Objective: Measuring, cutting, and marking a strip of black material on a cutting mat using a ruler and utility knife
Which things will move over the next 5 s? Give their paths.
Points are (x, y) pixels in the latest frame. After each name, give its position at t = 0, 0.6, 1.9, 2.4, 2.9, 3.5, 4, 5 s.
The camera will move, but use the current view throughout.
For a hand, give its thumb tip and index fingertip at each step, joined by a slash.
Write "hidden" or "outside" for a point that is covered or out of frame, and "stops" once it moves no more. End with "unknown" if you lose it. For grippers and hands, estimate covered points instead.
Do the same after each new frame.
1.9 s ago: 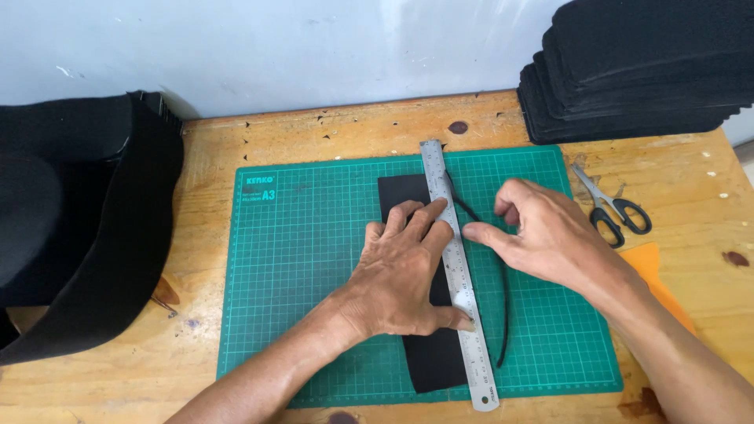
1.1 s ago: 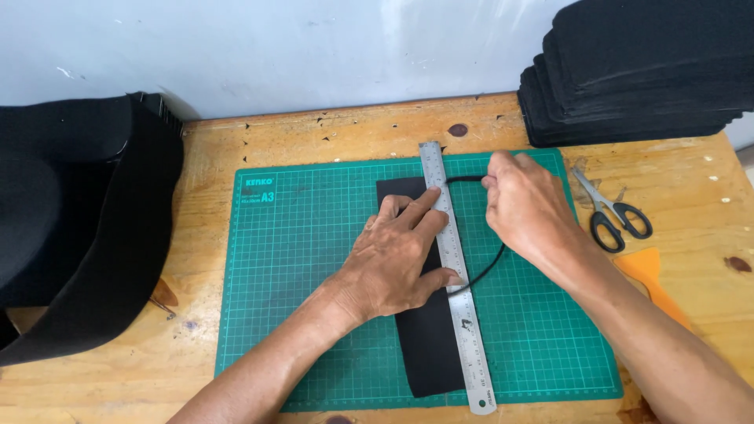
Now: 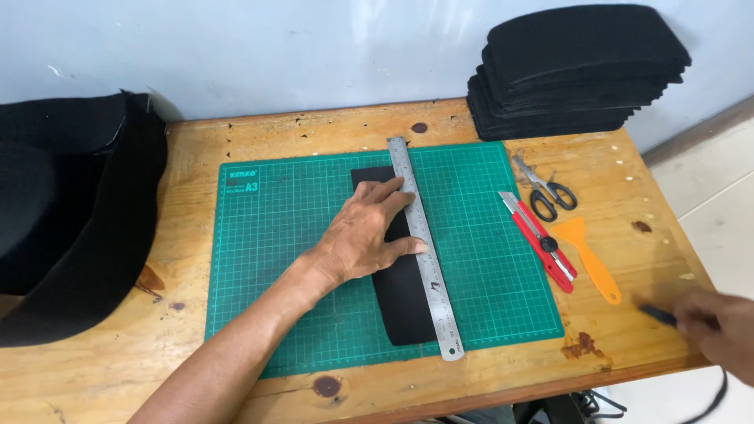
rectangular black fabric piece: (401, 269) (395, 254) (391, 226) (386, 221) (365, 202) (296, 213) (371, 183) (338, 164)
steel ruler: (423, 244) (426, 245) (472, 219) stops
left hand: (422, 250)/(412, 196) (376, 210)/(358, 153) (353, 180)/(340, 160) (356, 193)/(353, 165) (323, 179)/(337, 139) (235, 151)/(259, 113) (361, 215)/(376, 218) (303, 122)/(309, 112)
right hand: (687, 323)/(680, 324) (422, 297)/(419, 255) (467, 197)/(462, 194) (502, 191)/(502, 187) (559, 200)/(546, 194) (564, 205)/(563, 201) (559, 204)/(559, 202) (558, 206)/(554, 204)

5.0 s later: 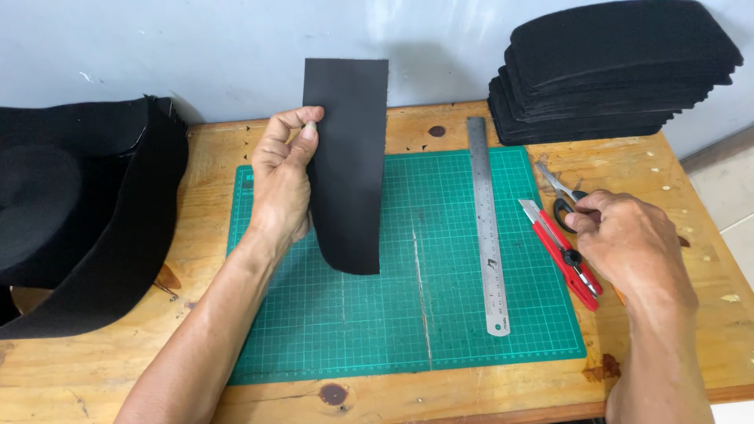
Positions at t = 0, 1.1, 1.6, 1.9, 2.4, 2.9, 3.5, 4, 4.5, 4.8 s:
rectangular black fabric piece: (346, 168) (359, 172) (319, 176) (327, 141) (363, 185) (363, 191) (358, 248) (351, 262) stops
orange plastic scraper: (618, 288) (618, 288) (618, 288) (618, 288) (618, 288) (625, 267) (597, 264) (345, 268) (323, 210) (312, 188)
left hand: (312, 126)/(319, 116) (349, 165)/(340, 122) (308, 165)/(272, 64) (275, 176)/(300, 93) (348, 219)/(370, 217) (361, 232)/(378, 218) (383, 306)/(382, 278) (410, 338)/(382, 281) stops
right hand: (579, 217)/(576, 214) (543, 216)/(540, 212) (598, 214)/(585, 211) (605, 224)/(588, 229) (613, 247)/(630, 247) (627, 287)/(634, 271) (612, 272)/(607, 250) (398, 270)/(387, 244) (379, 214)/(376, 198) (381, 189)/(376, 176)

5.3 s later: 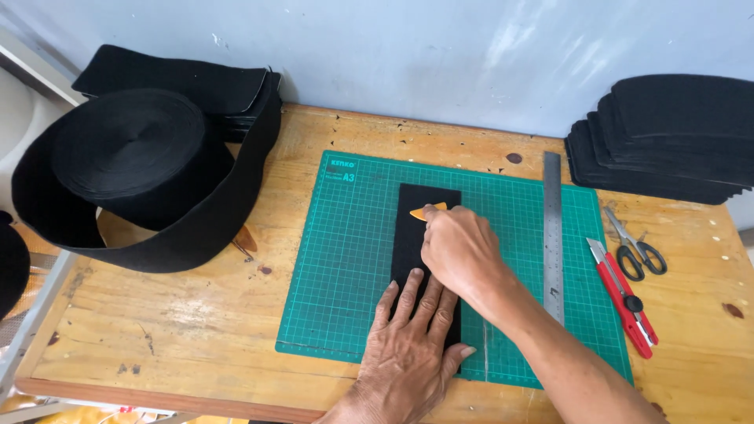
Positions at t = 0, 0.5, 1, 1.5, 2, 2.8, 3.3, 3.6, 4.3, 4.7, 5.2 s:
orange plastic scraper: (426, 213) (416, 183) (416, 246) (389, 175) (406, 265) (387, 187) (410, 239) (399, 178) (426, 231) (420, 185) (442, 236)
left hand: (471, 347)/(453, 285) (472, 346)/(453, 284) (466, 342)/(459, 290) (472, 349)/(450, 286) (451, 347)/(447, 291) (462, 350)/(441, 291) stops
right hand: (441, 233)/(427, 212) (433, 200)/(421, 190) (416, 272)/(415, 233) (416, 192)/(398, 181) (422, 286)/(414, 259) (423, 197)/(413, 190) (434, 266)/(428, 236) (433, 198)/(423, 181) (448, 253)/(440, 230) (450, 193)/(439, 189) (458, 252)/(451, 228)

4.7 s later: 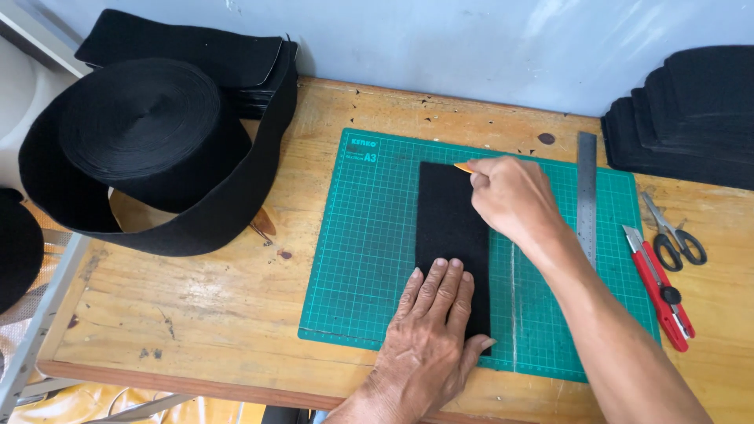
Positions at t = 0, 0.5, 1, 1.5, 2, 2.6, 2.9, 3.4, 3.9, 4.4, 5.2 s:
rectangular black fabric piece: (454, 250) (453, 249) (464, 257) (449, 255) (445, 257) (434, 256) stops
orange plastic scraper: (464, 167) (481, 220) (514, 150) (522, 243) (514, 257) (504, 220) (506, 198) (483, 234) (480, 250) (469, 254) (465, 222)
left hand: (493, 338)/(471, 275) (492, 337)/(470, 277) (476, 350)/(475, 290) (385, 306)/(419, 270) (500, 351)/(480, 289) (501, 356)/(479, 291) (504, 353)/(491, 284) (504, 358)/(484, 284) (507, 364)/(484, 282) (503, 365)/(484, 284) (505, 366)/(477, 286)
right hand: (481, 174)/(467, 170) (487, 238)/(479, 211) (519, 163)/(512, 138) (523, 268)/(520, 233) (518, 278)/(510, 250) (512, 234)/(498, 217) (513, 212)/(500, 195) (489, 250)/(479, 230) (491, 272)/(478, 248) (481, 274)/(466, 248) (475, 236)/(463, 220)

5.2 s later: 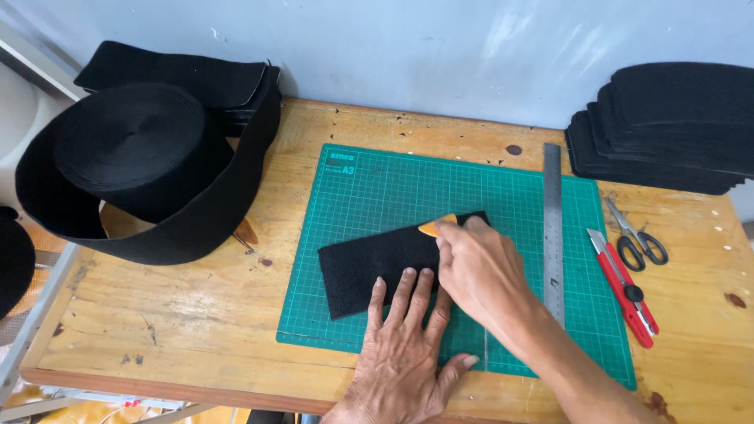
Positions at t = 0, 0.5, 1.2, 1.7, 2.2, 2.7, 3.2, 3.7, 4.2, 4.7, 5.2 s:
rectangular black fabric piece: (409, 260) (408, 260) (409, 261) (394, 264) (390, 266) (388, 266) (444, 250) (452, 231) (446, 237) (463, 228) (464, 233)
orange plastic scraper: (437, 226) (459, 234) (440, 261) (404, 228) (401, 243) (392, 249) (464, 229) (432, 241) (418, 253) (410, 232) (395, 226)
left hand: (475, 360)/(447, 285) (474, 362)/(448, 285) (480, 371)/(420, 290) (450, 372)/(413, 300) (445, 378)/(412, 305) (443, 374)/(412, 303) (479, 361)/(450, 287) (469, 361)/(441, 288) stops
right hand: (446, 239)/(435, 225) (467, 249)/(458, 231) (449, 283)/(437, 257) (412, 248)/(403, 226) (409, 266)/(401, 237) (401, 270)/(390, 241) (470, 247)/(462, 223) (439, 259)/(429, 235) (427, 274)/(417, 246) (425, 251)/(408, 226) (401, 241)/(392, 224)

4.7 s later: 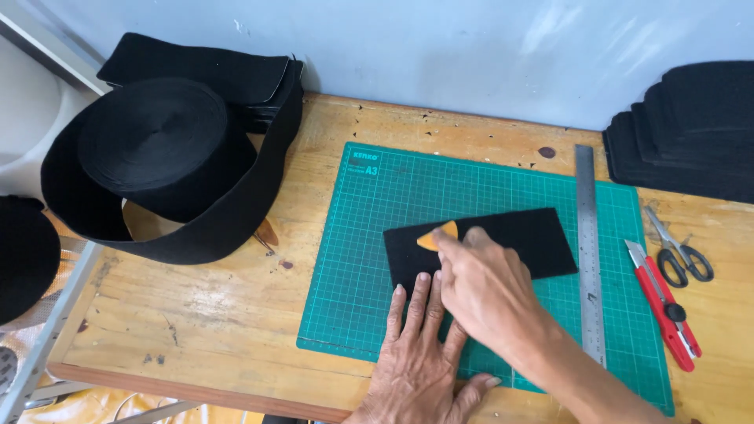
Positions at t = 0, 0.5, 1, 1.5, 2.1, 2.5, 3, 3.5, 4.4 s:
rectangular black fabric piece: (495, 236) (496, 241) (488, 242) (484, 245) (471, 252) (488, 265) (467, 265) (465, 257) (444, 258)
orange plastic scraper: (437, 237) (421, 229) (408, 224) (397, 218) (496, 193) (530, 231) (505, 307) (475, 273) (449, 233)
left hand: (498, 381)/(469, 297) (495, 380)/(473, 296) (492, 377)/(471, 294) (493, 379)/(470, 294) (501, 378)/(469, 289) (481, 347)/(447, 269) (460, 291)/(442, 223) (487, 352)/(473, 313) (481, 349)/(464, 311)
right hand: (452, 257)/(435, 230) (428, 245)/(417, 226) (417, 242)/(409, 221) (405, 235)/(395, 216) (488, 210)/(501, 179) (527, 249)/(528, 216) (501, 329)/(509, 285) (481, 296)/(471, 269) (458, 251)/(453, 252)

